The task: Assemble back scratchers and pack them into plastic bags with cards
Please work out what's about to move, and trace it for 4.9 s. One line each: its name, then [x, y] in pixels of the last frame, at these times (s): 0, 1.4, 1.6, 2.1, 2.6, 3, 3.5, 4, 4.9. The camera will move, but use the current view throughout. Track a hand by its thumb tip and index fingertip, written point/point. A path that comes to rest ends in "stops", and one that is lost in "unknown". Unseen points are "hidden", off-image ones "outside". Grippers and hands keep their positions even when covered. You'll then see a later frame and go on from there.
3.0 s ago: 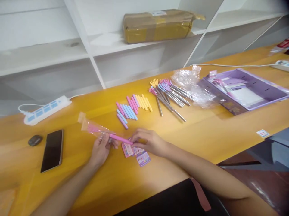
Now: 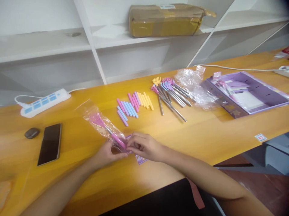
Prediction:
pink back scratcher: [109, 131] [110, 135] [110, 135] [112, 135] [112, 135] [117, 147] [123, 172] [125, 173] [128, 177]
clear plastic bag: [105, 127] [104, 130] [105, 131] [107, 130] [107, 129] [114, 143] [122, 166] [124, 168] [127, 170]
left hand: [127, 154]/[126, 147] [128, 152]/[129, 149] [127, 151]/[129, 149] [127, 150]/[129, 149] [125, 150]/[129, 150] [106, 129]/[109, 130] [113, 133]/[113, 129] unknown
right hand: [128, 151]/[129, 148] [128, 152]/[134, 151] [128, 151]/[133, 152] [129, 147]/[134, 151] [130, 146]/[131, 151] [132, 167]/[136, 169] [130, 147]/[130, 139] [131, 142]/[131, 138] [134, 136]/[136, 138]

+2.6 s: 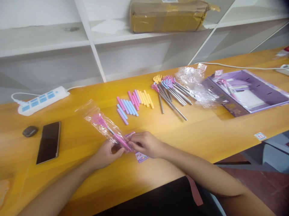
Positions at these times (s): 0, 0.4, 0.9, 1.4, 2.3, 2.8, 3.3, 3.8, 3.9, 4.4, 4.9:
pink back scratcher: [112, 133] [116, 146] [123, 170] [124, 172] [128, 175] [129, 175] [131, 175] stops
clear plastic bag: [107, 128] [114, 141] [122, 165] [124, 166] [127, 168] [128, 169] [130, 168] [131, 168] stops
small pink printed card: hidden [128, 141] [128, 141] [126, 140] [130, 137] [130, 134] [132, 123] [129, 130] [128, 131] [128, 136] [127, 139]
left hand: [125, 148]/[128, 148] [106, 128]/[108, 128] [113, 132]/[112, 128] unknown
right hand: [129, 144]/[131, 150] [131, 165]/[136, 168] [130, 146]/[130, 137] [131, 140]/[131, 137] [134, 135]/[136, 136] [134, 131]/[136, 133] [137, 125]/[138, 124] [136, 130]/[133, 129] [136, 130]/[132, 129] [135, 132]/[129, 131] [136, 138]/[127, 135]

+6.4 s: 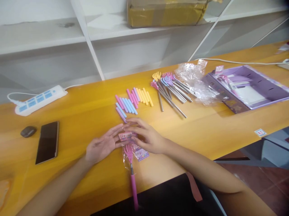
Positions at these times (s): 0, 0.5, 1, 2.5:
left hand: [105, 135]/[123, 125] [108, 135]/[122, 123] [114, 137]/[126, 130] [122, 141]/[124, 134]
right hand: [133, 138]/[124, 130] [134, 138]/[125, 133] [134, 140]/[126, 141] [136, 141]/[132, 143]

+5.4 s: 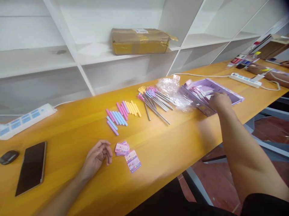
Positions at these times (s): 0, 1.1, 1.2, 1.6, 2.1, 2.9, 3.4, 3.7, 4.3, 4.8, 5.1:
purple handle grip: [112, 128] [113, 128] [113, 128] [108, 132] [108, 134] stops
light blue handle grip: [112, 123] [112, 123] [112, 123] [112, 123] [111, 124] [93, 140] [105, 143] [109, 145] [111, 146] stops
telescopic back scratcher with blue claw: [156, 112] [156, 112] [156, 112] [157, 108] [158, 105] [171, 108] [146, 120] [138, 124] [135, 127] [135, 128] [136, 129]
left hand: [104, 147]/[109, 146] [113, 148]/[117, 133] [115, 148]/[118, 133] [110, 139]/[111, 130] [114, 122]/[108, 123] [99, 131]/[97, 136] [105, 143]/[109, 145] [111, 145]/[114, 143] [112, 147]/[117, 144] stops
right hand: [210, 95]/[208, 96] [155, 112]/[156, 111] [155, 113]/[155, 110] [157, 112]/[156, 108] [155, 113]/[153, 109] [157, 107]/[157, 112] [142, 119]/[140, 122] [142, 118]/[138, 124] [142, 119]/[139, 126] [141, 123]/[136, 130] [139, 127]/[133, 133]

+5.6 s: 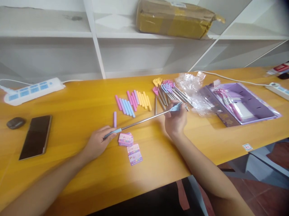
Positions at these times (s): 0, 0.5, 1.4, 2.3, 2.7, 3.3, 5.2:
light blue handle grip: [113, 133] [109, 131] [106, 132] [108, 135] [107, 135] [106, 136] [111, 169]
telescopic back scratcher with blue claw: [148, 119] [137, 120] [135, 123] [130, 130] [129, 128] [125, 131] [202, 139]
left hand: [115, 133]/[119, 131] [114, 132]/[115, 131] [104, 129]/[110, 130] [105, 131]/[110, 134] [102, 130]/[107, 133] [102, 131]/[106, 133] [115, 181]/[110, 171]
right hand: [183, 101]/[171, 104] [158, 108]/[152, 113] [154, 115]/[147, 119] [143, 126]/[138, 136] [140, 122]/[142, 129] [134, 128]/[136, 133] unknown

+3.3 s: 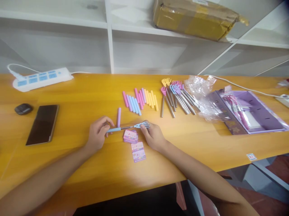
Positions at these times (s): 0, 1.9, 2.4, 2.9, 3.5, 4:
light blue handle grip: [112, 130] [115, 163] [110, 161] [111, 160] [114, 161] [116, 158]
telescopic back scratcher with blue claw: [131, 127] [212, 143] [198, 134] [182, 127] [130, 139] [132, 138]
left hand: [108, 125]/[113, 127] [118, 175]/[114, 165] [122, 178]/[115, 160] [126, 172]/[117, 158] [135, 159]/[122, 154] [131, 162]/[121, 153]

